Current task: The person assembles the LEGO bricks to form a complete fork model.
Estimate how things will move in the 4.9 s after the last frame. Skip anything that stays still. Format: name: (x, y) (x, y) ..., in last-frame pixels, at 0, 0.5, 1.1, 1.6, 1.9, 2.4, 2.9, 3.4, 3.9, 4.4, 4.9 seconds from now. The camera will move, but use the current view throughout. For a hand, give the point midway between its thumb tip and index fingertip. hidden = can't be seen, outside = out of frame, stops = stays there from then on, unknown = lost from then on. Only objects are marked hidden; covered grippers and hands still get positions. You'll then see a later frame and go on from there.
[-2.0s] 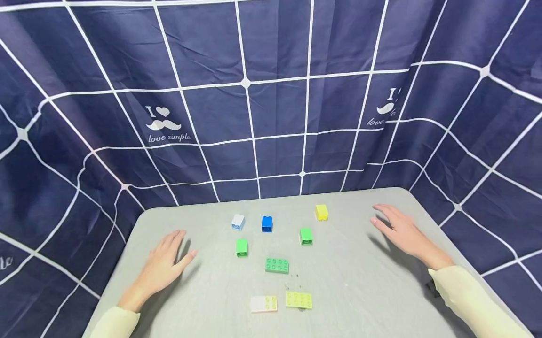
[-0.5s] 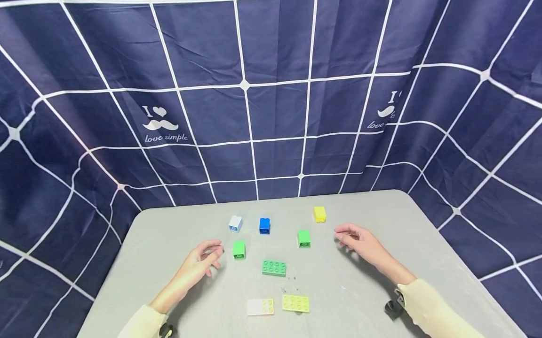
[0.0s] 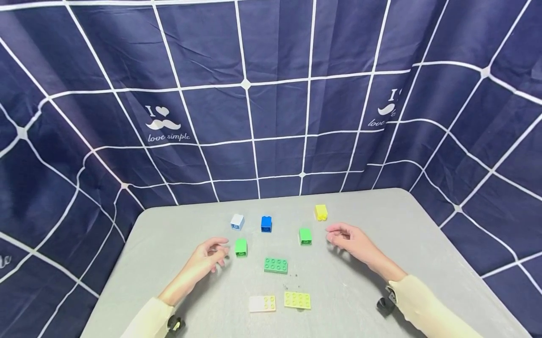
small green square LEGO brick: (241, 248) (241, 248) (241, 247) (241, 247) (242, 250) (241, 255) (240, 257) (239, 258) (228, 257) (217, 254) (210, 255)
left hand: (234, 248) (241, 244) (245, 246) (246, 248) (247, 250) (246, 256) (245, 257) (244, 261) (232, 259) (222, 257) (214, 258)
right hand: (337, 236) (323, 236) (318, 234) (315, 235) (314, 236) (313, 237) (314, 240) (315, 245) stops

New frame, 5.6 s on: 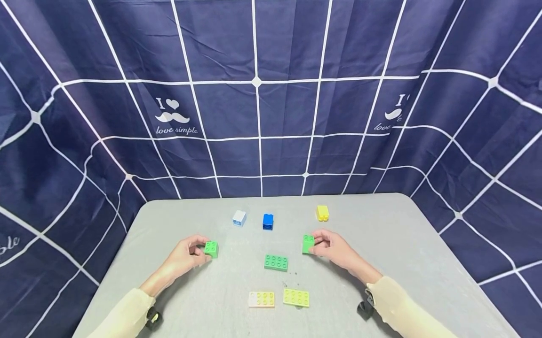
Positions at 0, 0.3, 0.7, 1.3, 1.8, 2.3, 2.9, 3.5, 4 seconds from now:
small green square LEGO brick: (308, 244) (306, 244) (302, 240) (293, 236) (279, 233) (267, 232) (248, 238) (228, 244) (218, 241)
right hand: (317, 245) (316, 244) (312, 240) (302, 236) (288, 234) (275, 233) (256, 239) (237, 245) (226, 244)

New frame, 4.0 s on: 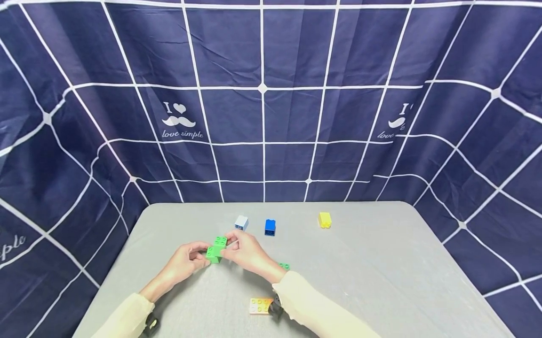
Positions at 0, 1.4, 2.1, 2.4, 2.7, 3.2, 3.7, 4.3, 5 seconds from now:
left hand: (217, 258) (218, 256) (217, 253) (218, 254) (217, 255) (218, 255) (219, 253) (211, 257) (229, 284)
right hand: (229, 248) (218, 249) (219, 251) (218, 253) (218, 253) (220, 254) (222, 252) (227, 253) (247, 252)

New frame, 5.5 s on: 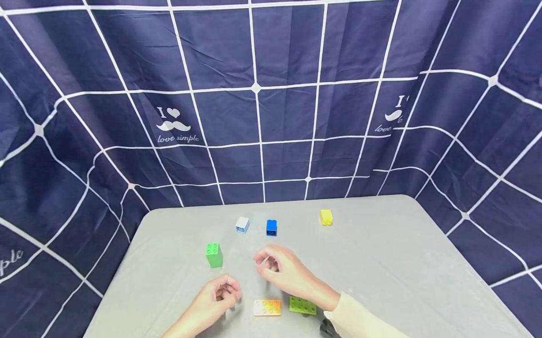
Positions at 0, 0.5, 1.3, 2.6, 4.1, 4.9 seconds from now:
left hand: (247, 296) (262, 303) (269, 312) (273, 305) (272, 306) (271, 309)
right hand: (263, 268) (285, 289) (314, 309) (307, 302) (308, 305) (314, 299)

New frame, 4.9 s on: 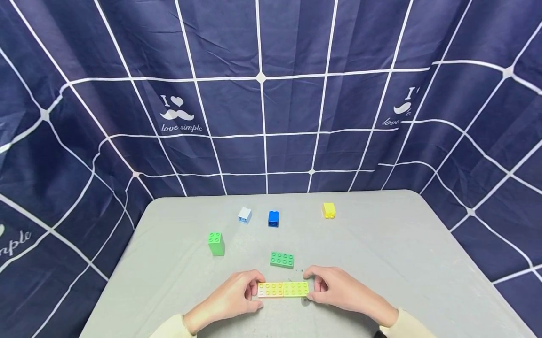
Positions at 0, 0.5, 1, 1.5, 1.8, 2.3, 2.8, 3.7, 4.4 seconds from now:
right hand: (314, 291) (326, 273) (337, 240) (340, 221) (342, 214) (338, 211) (337, 214) (344, 208) (343, 208)

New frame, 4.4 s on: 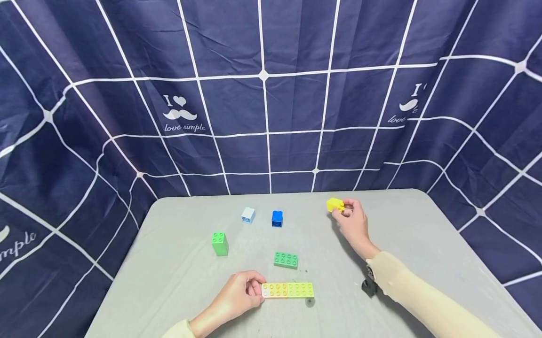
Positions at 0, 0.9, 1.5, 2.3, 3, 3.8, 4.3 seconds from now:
small yellow LEGO brick: (335, 206) (330, 215) (325, 229) (322, 250) (316, 269) (312, 284) (310, 287)
right hand: (348, 207) (339, 218) (335, 230) (332, 251) (325, 271) (320, 287) (319, 291)

